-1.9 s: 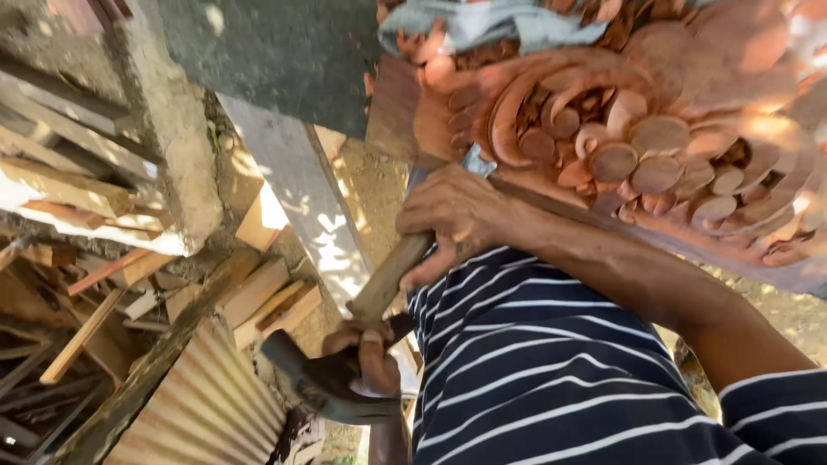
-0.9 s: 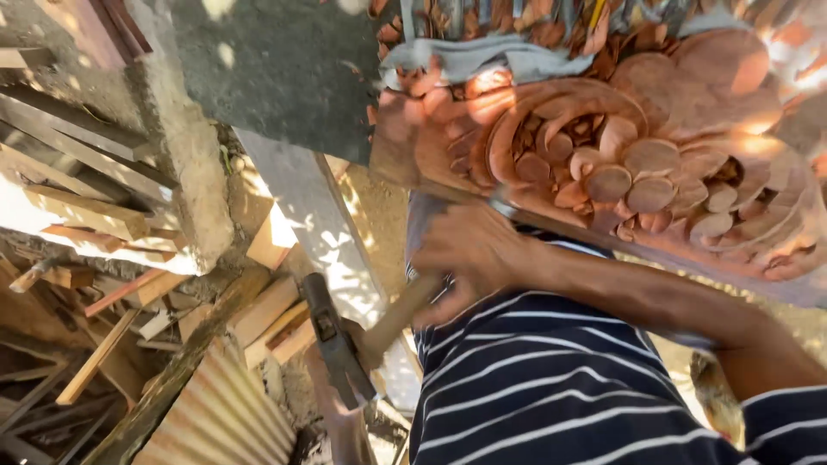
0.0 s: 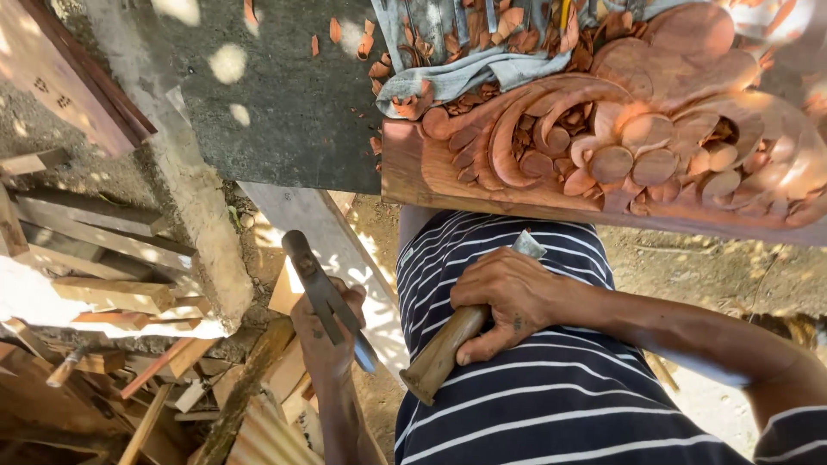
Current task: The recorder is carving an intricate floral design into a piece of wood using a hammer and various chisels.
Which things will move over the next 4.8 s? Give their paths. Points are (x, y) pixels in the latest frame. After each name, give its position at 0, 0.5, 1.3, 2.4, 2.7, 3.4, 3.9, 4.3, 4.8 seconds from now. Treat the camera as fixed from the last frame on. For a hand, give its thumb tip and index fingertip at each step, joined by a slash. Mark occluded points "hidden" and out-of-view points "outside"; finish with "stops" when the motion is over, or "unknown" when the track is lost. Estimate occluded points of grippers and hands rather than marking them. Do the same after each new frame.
claw hammer: (326, 294) (276, 160) (276, 131) (334, 93) stops
wide flat chisel with thick wooden handle: (465, 323) (447, 317) (449, 317) (464, 262) (465, 266) (464, 260) (462, 256) (465, 249) (459, 227)
left hand: (354, 290)/(352, 302) (302, 183)/(280, 184) (295, 151)/(257, 111) (455, 296)/(440, 260) (456, 297)/(444, 260) (457, 290)/(451, 254) (454, 291)/(451, 260) (455, 287)/(451, 258) (443, 248)/(452, 224)
right hand: (466, 363)/(477, 319) (440, 356)/(458, 315) (442, 358)/(463, 317) (463, 315)/(430, 243) (472, 313)/(466, 253) (472, 307)/(463, 249) (472, 306)/(467, 245) (467, 292)/(470, 232) (452, 271)/(467, 214)

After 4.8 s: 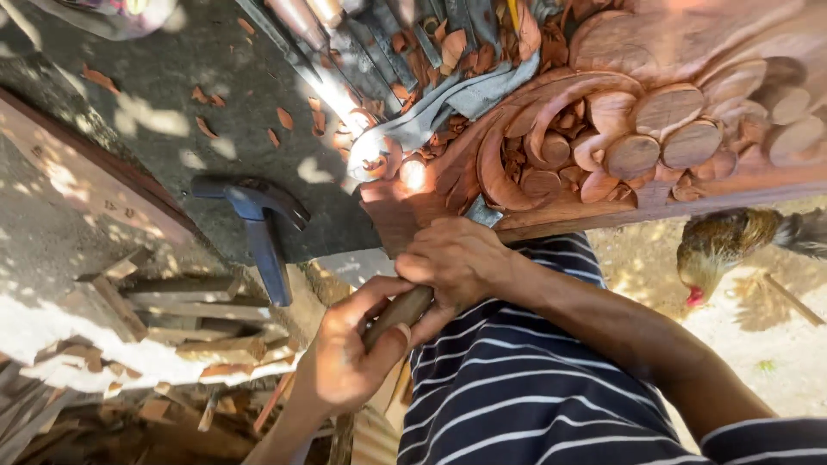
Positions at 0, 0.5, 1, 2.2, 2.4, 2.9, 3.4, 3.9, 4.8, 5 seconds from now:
wide flat chisel with thick wooden handle: (419, 294) (461, 361) (447, 346) (442, 337) (442, 335) (442, 341) (479, 397) (457, 360) (464, 347) (463, 345)
left hand: (401, 326)/(411, 291) outside/(474, 376) (453, 445)/(462, 376) (446, 431)/(459, 364) (444, 429)/(459, 361) (434, 431)/(458, 369) outside/(473, 437) outside/(473, 359) (449, 441)/(474, 357) (449, 444)/(476, 361)
right hand: (419, 341)/(424, 278) (474, 425)/(468, 339) (464, 414)/(450, 334) (462, 404)/(443, 327) (464, 405)/(446, 325) (458, 398)/(447, 321) (492, 382)/(471, 351) (475, 410)/(476, 326) stops

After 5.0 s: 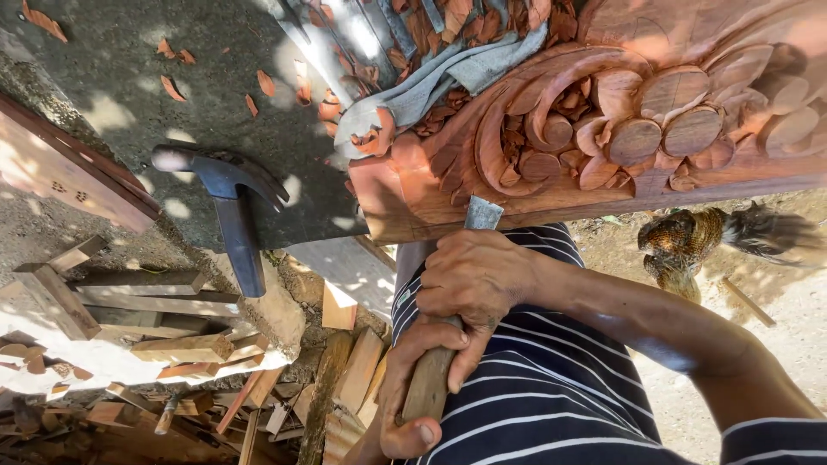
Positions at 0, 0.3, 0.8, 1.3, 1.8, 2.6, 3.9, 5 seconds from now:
wide flat chisel with thick wooden handle: (446, 320) (453, 317) (453, 290) (555, 361) (594, 302) (442, 312) (438, 308) (443, 316)
left hand: (434, 419)/(459, 335) (446, 417)/(462, 337) (424, 437)/(451, 333) (538, 462)/(515, 422) (500, 230)/(495, 201) (440, 415)/(449, 333) (426, 408)/(443, 332) (436, 421)/(450, 344)
right hand: (467, 387)/(455, 305) (473, 381)/(457, 304) (471, 361)/(469, 281) (530, 408)/(557, 336) (571, 352)/(607, 294) (459, 375)/(450, 301) (457, 374)/(450, 292) (455, 385)/(441, 304)

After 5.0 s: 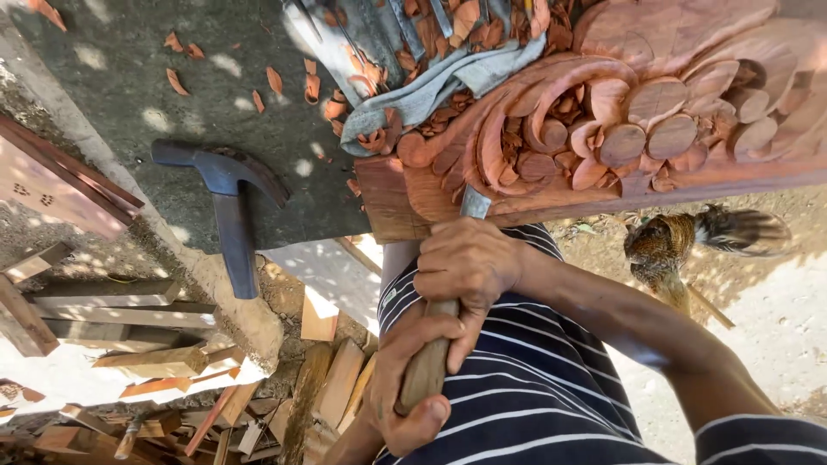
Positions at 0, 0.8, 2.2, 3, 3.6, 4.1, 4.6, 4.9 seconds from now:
claw hammer: (227, 198) (227, 198) (227, 198) (227, 198) (227, 198) (229, 208) (434, 183) (606, 252)
wide flat chisel with thick wooden handle: (443, 305) (416, 270) outside outside hidden hidden hidden hidden
gouge with light wooden handle: hidden hidden hidden outside (668, 39) (556, 184) (534, 226) (545, 203)
left hand: (440, 399)/(453, 325) (388, 354)/(425, 293) (471, 261)/(436, 235) (457, 274)/(440, 247) (277, 303)/(255, 302) (228, 304)/(187, 279) outside outside
right hand: (457, 371)/(443, 289) (410, 309)/(423, 244) outside outside unknown

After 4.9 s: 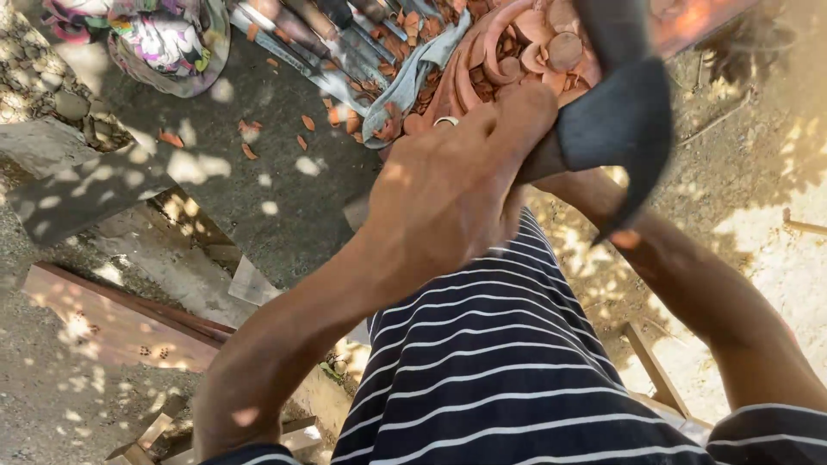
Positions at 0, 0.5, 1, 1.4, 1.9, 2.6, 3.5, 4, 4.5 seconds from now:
claw hammer: (575, 136) (598, 120) (531, 141) (454, 118) (464, 132) (533, 146) (523, 163) (569, 161) (294, 230)
gouge with light wooden handle: (506, 89) (520, 98) (529, 103) (569, 118) hidden hidden hidden hidden (818, 139)
left hand: (527, 160)/(542, 100) (547, 150)/(566, 68) (476, 158)/(483, 127) (432, 153)/(424, 120) (471, 158)/(482, 100) (489, 143)/(502, 98) (512, 138)/(519, 103) (575, 124)/(573, 100) (325, 230)/(307, 229)
right hand: (503, 166)/(502, 132) (510, 151)/(505, 135) (502, 153)/(500, 141) (503, 180)/(508, 163) (499, 138)/(503, 106) (505, 188)/(506, 179) (543, 122)/(541, 113) (533, 123)/(537, 116) (724, 132)/(735, 132)

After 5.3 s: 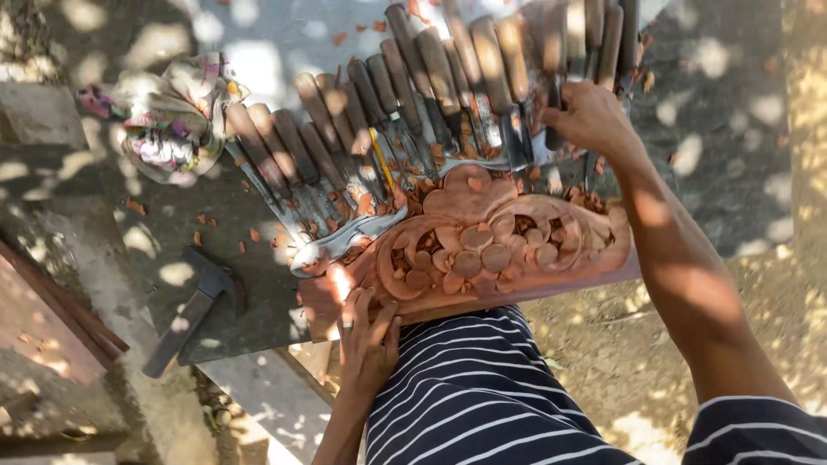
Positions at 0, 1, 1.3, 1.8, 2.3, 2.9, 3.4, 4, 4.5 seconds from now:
gouge with light wooden handle: (554, 78) (447, 288) (561, 71) hidden hidden hidden hidden hidden hidden
narrow chisel with dark handle: (390, 103) (390, 103) (390, 103) (390, 103) (390, 103) (390, 103) (390, 103) (353, 280) (388, 353)
left hand: (398, 318)/(393, 300) (384, 371)/(393, 345) (349, 388)/(353, 375) (376, 402)/(374, 382) (381, 378)/(378, 375) (301, 380)/(304, 374) (367, 428)/(373, 428) (286, 380)/(284, 354) (404, 389)/(398, 374)
right hand: (537, 114)/(545, 116) (466, 291)/(463, 270) (543, 88)/(554, 81) (553, 49)/(563, 35) (552, 8)/outside (492, 58)/(494, 48) (380, 168)/(389, 152) (383, 295)/(375, 291) (402, 397)/(388, 362)

